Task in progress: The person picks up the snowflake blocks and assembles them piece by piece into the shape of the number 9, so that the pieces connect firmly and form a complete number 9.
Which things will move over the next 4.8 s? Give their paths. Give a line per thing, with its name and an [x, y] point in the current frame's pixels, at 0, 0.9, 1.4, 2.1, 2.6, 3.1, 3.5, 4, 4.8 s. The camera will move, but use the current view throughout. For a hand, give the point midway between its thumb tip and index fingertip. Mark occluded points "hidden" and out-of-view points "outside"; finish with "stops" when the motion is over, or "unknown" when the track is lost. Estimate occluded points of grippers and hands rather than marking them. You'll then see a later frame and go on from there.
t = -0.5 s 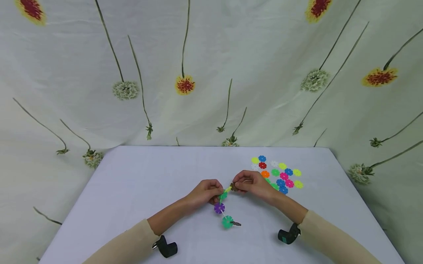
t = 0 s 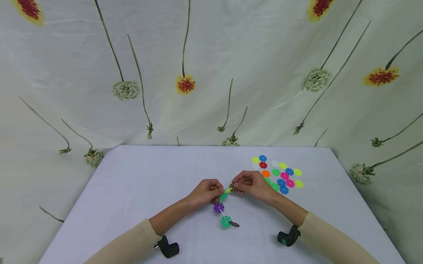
chain of linked multicolored snowflake blocks: [223, 197] [226, 198] [226, 199] [225, 205] stops
brown snowflake block: [233, 187] [234, 189] [233, 186] [231, 190] [229, 191] stops
white snowflake block: [256, 167] [256, 167] [256, 167] [256, 167] [256, 167] [256, 167] [256, 165] [249, 170] [236, 185]
right hand: [225, 183] [227, 184] [226, 181] [225, 183] [239, 174] [246, 165] [246, 164] [241, 168] [230, 183]

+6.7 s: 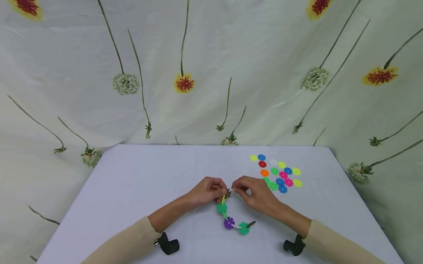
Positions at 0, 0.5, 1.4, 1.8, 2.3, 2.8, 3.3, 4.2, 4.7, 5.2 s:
chain of linked multicolored snowflake blocks: [222, 208] [222, 210] [222, 210] [221, 210] [220, 210] [219, 211] [219, 212] [223, 216] [220, 220] [217, 222]
brown snowflake block: [227, 194] [226, 194] [225, 195] [224, 195] [224, 195] [223, 196] [223, 197] [223, 200] [220, 203] [216, 204]
white snowflake block: [231, 190] [230, 190] [229, 189] [228, 190] [228, 190] [228, 190] [228, 191] [226, 193] [223, 197] [220, 198]
light green snowflake block: [266, 180] [266, 180] [267, 180] [267, 180] [258, 179] [240, 184] [235, 187] [231, 187] [228, 190] [225, 192]
right hand: [225, 191] [224, 191] [250, 174] [256, 179] [249, 176] [232, 180] [227, 183] [224, 182] [223, 183] [239, 163]

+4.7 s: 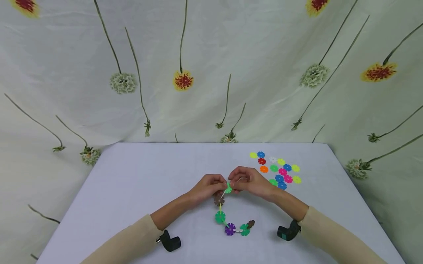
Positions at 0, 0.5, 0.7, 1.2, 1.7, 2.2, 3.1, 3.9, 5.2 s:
yellow snowflake block: [253, 155] [253, 155] [253, 155] [253, 154] [245, 164] [239, 179] [232, 188] [230, 191] [228, 191]
right hand: [222, 181] [238, 161] [244, 154] [245, 153] [238, 162] [232, 177] [225, 186] [223, 191] [252, 154]

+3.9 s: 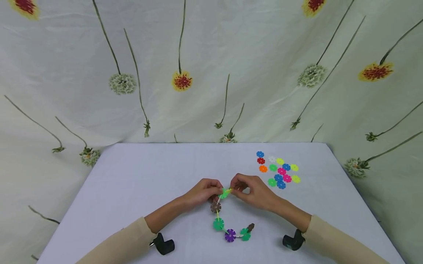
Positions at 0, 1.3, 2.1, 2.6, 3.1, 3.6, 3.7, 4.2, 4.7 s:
chain of linked multicolored snowflake blocks: [219, 224] [217, 224] [217, 223] [218, 222] [219, 222] [220, 223] [220, 223] [224, 226] [230, 224]
blue snowflake block: [260, 154] [260, 154] [254, 158] [250, 168] [243, 183] [236, 188] [236, 188] [236, 190] [233, 183]
right hand: [223, 191] [251, 153] [246, 155] [242, 166] [234, 178] [227, 183] [227, 183] [226, 184] [227, 180]

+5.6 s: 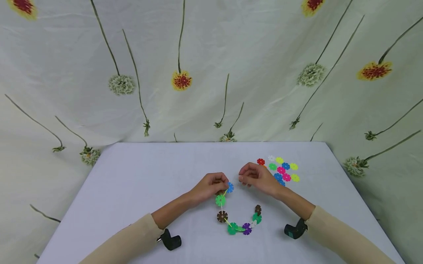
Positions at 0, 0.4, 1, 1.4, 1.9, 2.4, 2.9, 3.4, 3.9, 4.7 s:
orange snowflake block: [263, 168] [263, 168] [263, 167] [258, 168] [244, 177] [236, 184] [234, 186] [231, 186] stops
right hand: [232, 177] [251, 169] [255, 167] [252, 166] [238, 175] [229, 183] [227, 185] [225, 186] [225, 186] [249, 163]

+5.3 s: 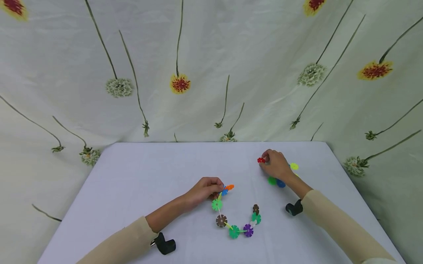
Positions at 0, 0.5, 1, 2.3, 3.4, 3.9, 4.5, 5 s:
chain of linked multicolored snowflake blocks: [234, 232] [233, 232] [234, 232] [234, 232] [234, 237] [240, 235] [240, 237] [241, 239]
brown snowflake block: [221, 221] [221, 221] [222, 221] [222, 221] [222, 226] [226, 227] [226, 233] [226, 233]
white snowflake block: [219, 213] [219, 213] [220, 213] [220, 213] [219, 217] [223, 219] [221, 225] [222, 225]
light green snowflake block: [217, 205] [216, 205] [217, 205] [217, 205] [217, 210] [220, 212] [218, 217] [218, 218]
yellow snowflake block: [220, 197] [219, 197] [220, 197] [221, 197] [220, 202] [222, 204] [220, 209] [219, 209]
blue snowflake block: [224, 192] [223, 192] [224, 192] [225, 193] [225, 197] [224, 197] [222, 202] [220, 201]
orange snowflake block: [229, 188] [229, 187] [230, 187] [230, 188] [230, 192] [229, 193] [227, 197] [225, 196]
red snowflake block: [261, 160] [259, 161] [252, 168] [239, 186] [238, 191] [237, 190] [235, 193] [232, 192]
left hand: [216, 190] [215, 190] [216, 189] [216, 190] [216, 194] [220, 190] stops
right hand: [253, 160] [252, 160] [244, 166] [230, 181] [227, 186] [228, 184] [232, 187] [257, 184]

